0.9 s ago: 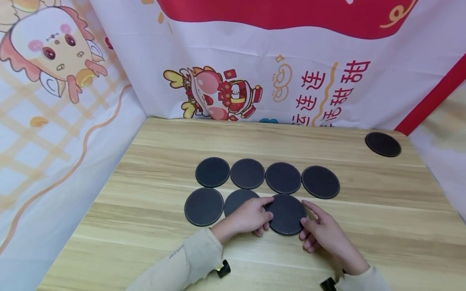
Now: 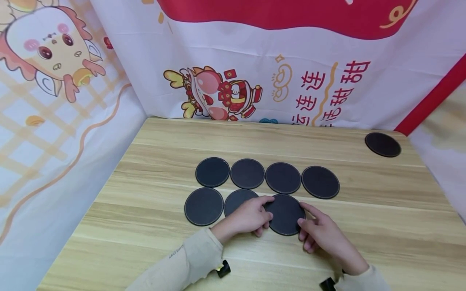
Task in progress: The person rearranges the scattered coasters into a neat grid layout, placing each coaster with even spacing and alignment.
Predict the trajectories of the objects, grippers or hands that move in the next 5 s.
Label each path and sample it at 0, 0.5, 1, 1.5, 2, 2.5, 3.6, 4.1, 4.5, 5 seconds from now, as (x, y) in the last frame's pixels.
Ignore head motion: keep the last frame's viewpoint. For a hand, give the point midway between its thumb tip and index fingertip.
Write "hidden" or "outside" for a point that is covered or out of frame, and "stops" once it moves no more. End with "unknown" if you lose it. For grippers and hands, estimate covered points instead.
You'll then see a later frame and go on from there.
round black coaster: (383, 144) (383, 144) (383, 144) (383, 144) (383, 143) (349, 151) (318, 142) (318, 138) (322, 138) (326, 146)
left hand: (270, 206) (270, 206) (271, 207) (300, 180) (304, 152) (310, 149) (300, 138) (300, 135) (305, 134) (306, 141)
right hand: (295, 211) (293, 211) (298, 208) (349, 168) (372, 155) (357, 153) (325, 141) (326, 137) (330, 137) (334, 144)

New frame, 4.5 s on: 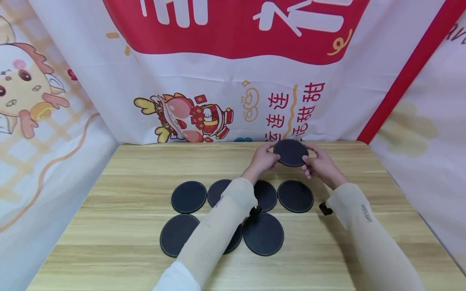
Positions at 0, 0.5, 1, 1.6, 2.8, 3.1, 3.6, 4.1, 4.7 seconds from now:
round black coaster: (291, 153) (293, 160) (294, 169) (301, 190) (311, 227) (313, 233) (311, 235) (306, 235) (306, 235)
left hand: (276, 149) (277, 156) (277, 164) (283, 183) (293, 217) (294, 222) (295, 221) (297, 225) (297, 225)
right hand: (299, 150) (302, 157) (303, 166) (310, 185) (316, 217) (316, 222) (316, 223) (313, 226) (312, 224)

